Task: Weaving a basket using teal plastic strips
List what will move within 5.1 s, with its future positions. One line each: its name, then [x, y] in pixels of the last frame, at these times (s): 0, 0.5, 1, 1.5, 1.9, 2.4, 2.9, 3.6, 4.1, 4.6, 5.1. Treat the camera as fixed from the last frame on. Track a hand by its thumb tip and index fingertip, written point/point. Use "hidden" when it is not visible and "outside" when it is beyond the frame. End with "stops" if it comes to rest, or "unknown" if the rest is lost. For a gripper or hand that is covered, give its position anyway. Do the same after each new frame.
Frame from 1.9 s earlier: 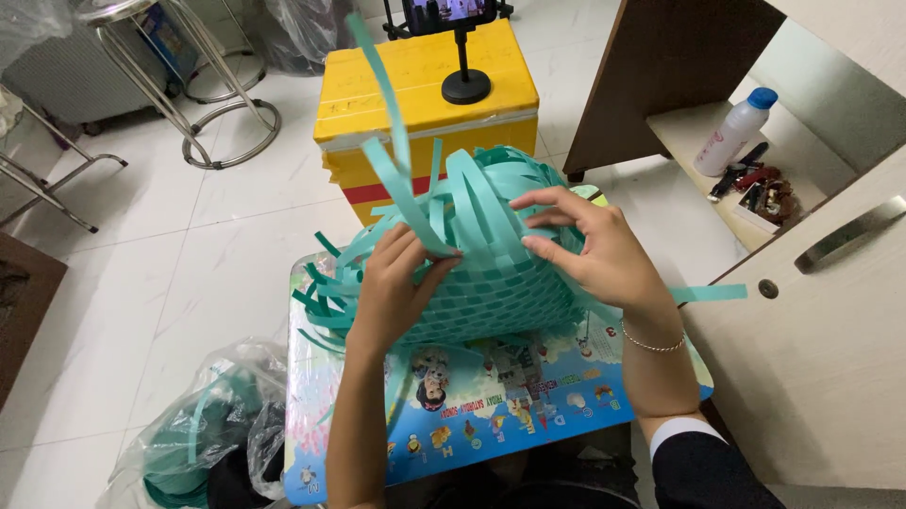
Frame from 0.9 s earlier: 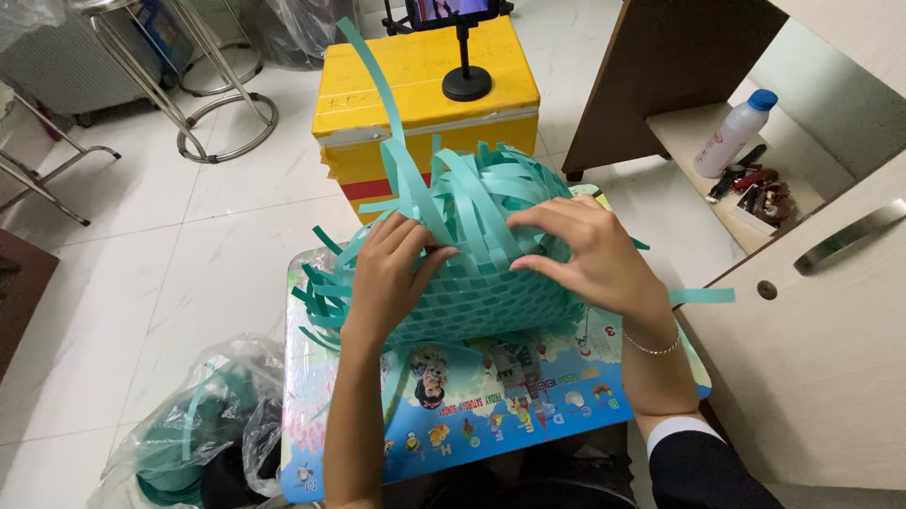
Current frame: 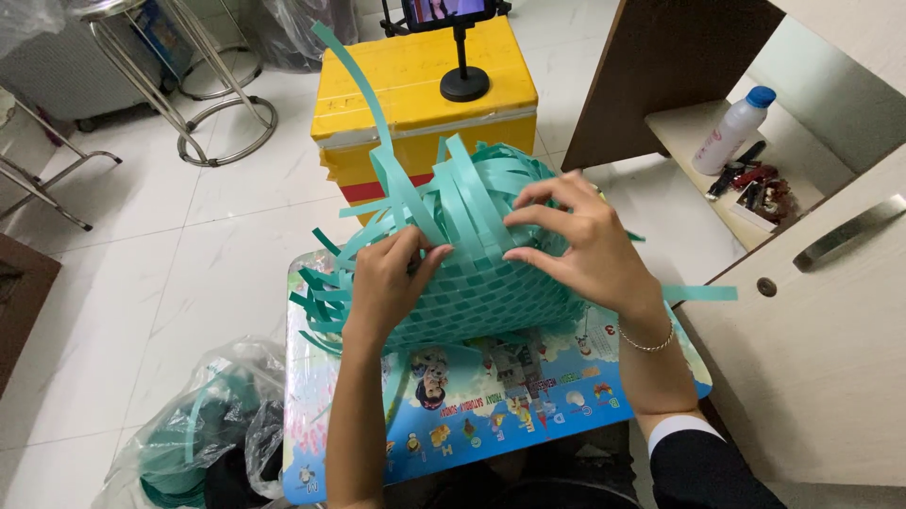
teal woven plastic basket: [467, 263] [456, 256] [454, 257] [450, 259] [453, 253] [457, 251] [458, 244] [465, 240] [461, 241] [461, 242] [469, 244]
left hand: [448, 246]/[426, 256] [451, 250]/[430, 271] [448, 259]/[437, 272] [420, 360]/[409, 391] [440, 257]/[436, 237] [457, 236]/[440, 241] [466, 246]/[453, 247] [449, 261]/[444, 275] [456, 235]/[461, 237] [451, 235]/[459, 227] [441, 235]/[449, 229]
right hand: [510, 253]/[507, 227] [471, 267]/[455, 238] [469, 260]/[455, 229] [478, 247]/[470, 219] [485, 243]/[478, 226] [483, 244]/[478, 228] [493, 224]/[485, 221] [490, 216]/[491, 208] [487, 222]/[487, 218] [495, 213]/[498, 222] [537, 225]/[535, 180]

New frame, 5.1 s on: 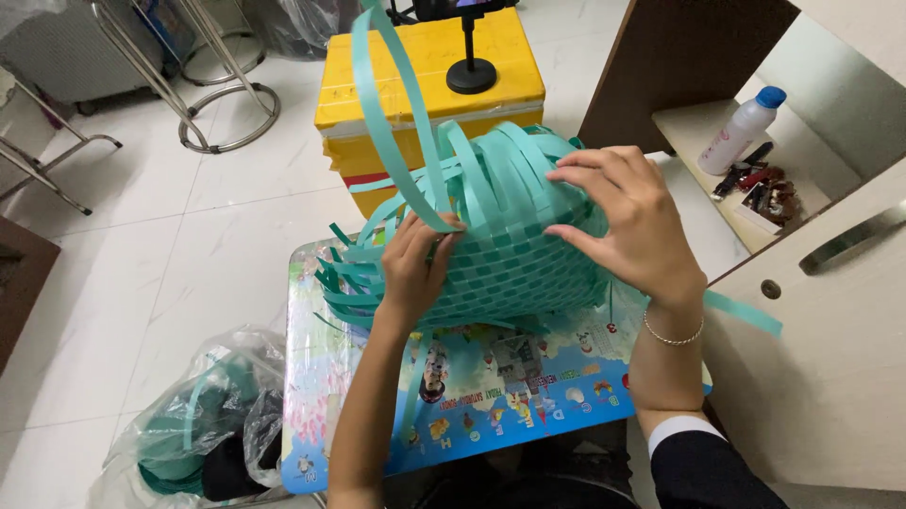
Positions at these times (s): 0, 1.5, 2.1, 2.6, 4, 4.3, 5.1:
teal woven plastic basket: [481, 240] [490, 242] [485, 236] [482, 237] [500, 233] [502, 233] [515, 233]
left hand: [453, 231]/[462, 224] [454, 221]/[455, 217] [462, 229]/[467, 220] [419, 232]/[419, 211] [469, 224]/[470, 224] [477, 235]/[466, 236] [456, 241]/[455, 263]
right hand: [552, 222]/[551, 177] [547, 223]/[547, 195] [484, 246]/[473, 225] [484, 234]/[480, 225] [502, 229]/[497, 226] [505, 219]/[497, 212] [500, 215]/[494, 211]

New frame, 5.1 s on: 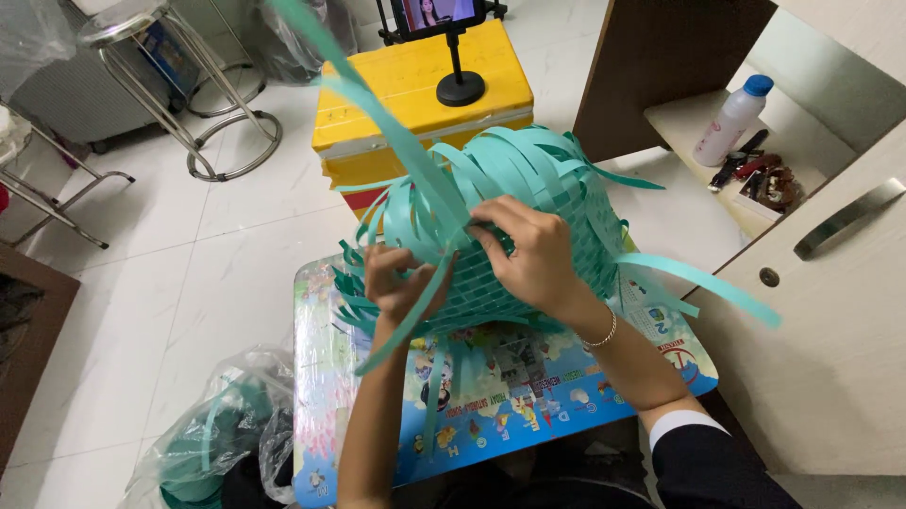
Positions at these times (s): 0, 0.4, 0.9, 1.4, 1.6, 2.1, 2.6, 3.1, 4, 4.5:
teal woven plastic basket: [488, 238] [485, 236] [489, 233] [471, 219] [454, 234] [445, 236] [446, 250] [461, 268] [467, 265] [467, 261]
left hand: [433, 249]/[434, 270] [459, 250]/[454, 270] [440, 229]/[443, 221] [420, 231]/[415, 233] [404, 238]/[401, 232] [409, 231]/[402, 228] [404, 244]/[402, 250] [436, 259]/[429, 252] [422, 243]/[418, 234] [413, 232]/[411, 228]
right hand: [472, 221]/[466, 218] [472, 218]/[468, 213] [465, 229]/[471, 221] outside [499, 16]/outside [488, 33]/outside [558, 149]/[555, 145] [497, 284]/[476, 263] [548, 258]/[556, 198] [534, 243]/[560, 213]

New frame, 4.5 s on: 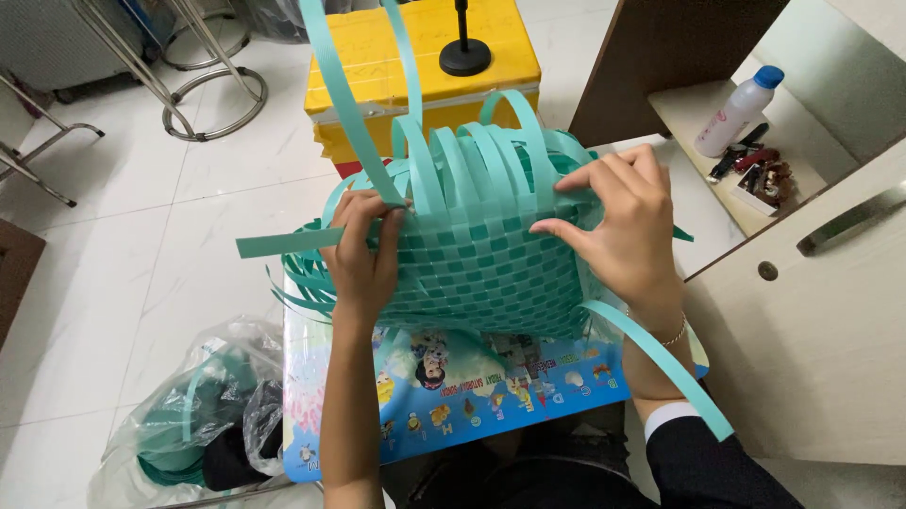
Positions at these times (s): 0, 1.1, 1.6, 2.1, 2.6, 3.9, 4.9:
teal woven plastic basket: [462, 243] [483, 241] [499, 247] [500, 249] [494, 244] [507, 238] [512, 241]
left hand: [404, 209]/[402, 204] [395, 205]/[416, 182] [411, 214]/[434, 198] [432, 233]/[456, 209] [407, 247]/[445, 230] [439, 284]/[452, 278] [466, 239]/[447, 234]
right hand: [532, 226]/[563, 196] [571, 226]/[585, 175] [572, 221]/[583, 163] [503, 308]/[484, 292] [463, 268]/[447, 250] [467, 221]/[459, 228] [475, 217]/[467, 212]

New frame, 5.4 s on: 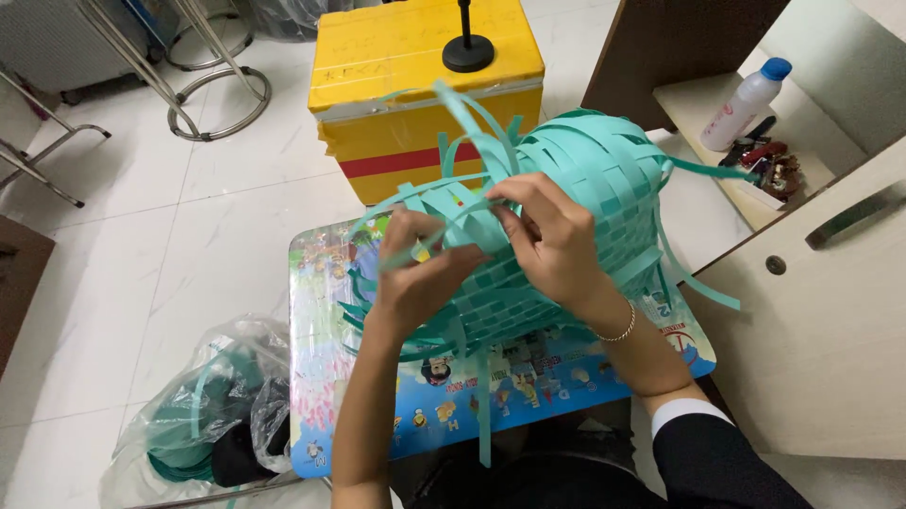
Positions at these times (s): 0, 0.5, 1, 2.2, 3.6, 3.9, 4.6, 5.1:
teal woven plastic basket: [524, 232] [524, 227] [524, 228] [537, 220] [552, 209] stops
left hand: [485, 246]/[476, 253] [469, 223]/[479, 227] [467, 233]/[471, 241] [456, 216]/[433, 214] [459, 216]/[452, 226] [452, 216]/[456, 211] [423, 202]/[426, 159] [432, 213]/[445, 182]
right hand: [496, 196]/[486, 195] [490, 217]/[481, 219] [480, 248]/[470, 230] [483, 221]/[484, 217] [498, 195]/[501, 186] [492, 203]/[499, 198] [504, 194]/[506, 193] [502, 203]/[498, 193]

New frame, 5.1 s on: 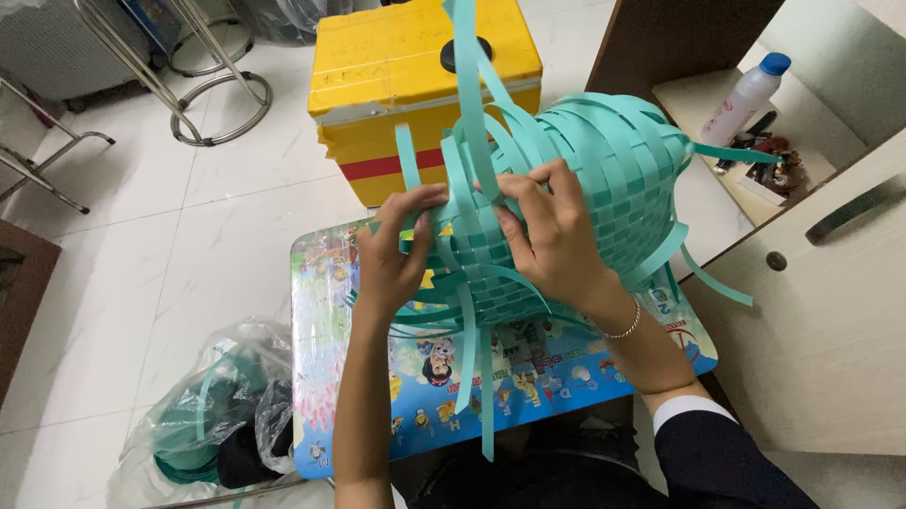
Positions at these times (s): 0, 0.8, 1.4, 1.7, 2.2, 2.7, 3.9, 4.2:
teal woven plastic basket: [546, 215] [548, 213] [540, 212] [538, 212] [530, 217] [526, 218] [533, 212] [536, 212]
left hand: [429, 214]/[442, 183] [429, 226]/[369, 165] [399, 206]/[363, 155] [385, 216]/[337, 154] [367, 209]/[348, 189] [376, 228]/[372, 219] [421, 227]/[373, 156] [410, 264]/[364, 211]

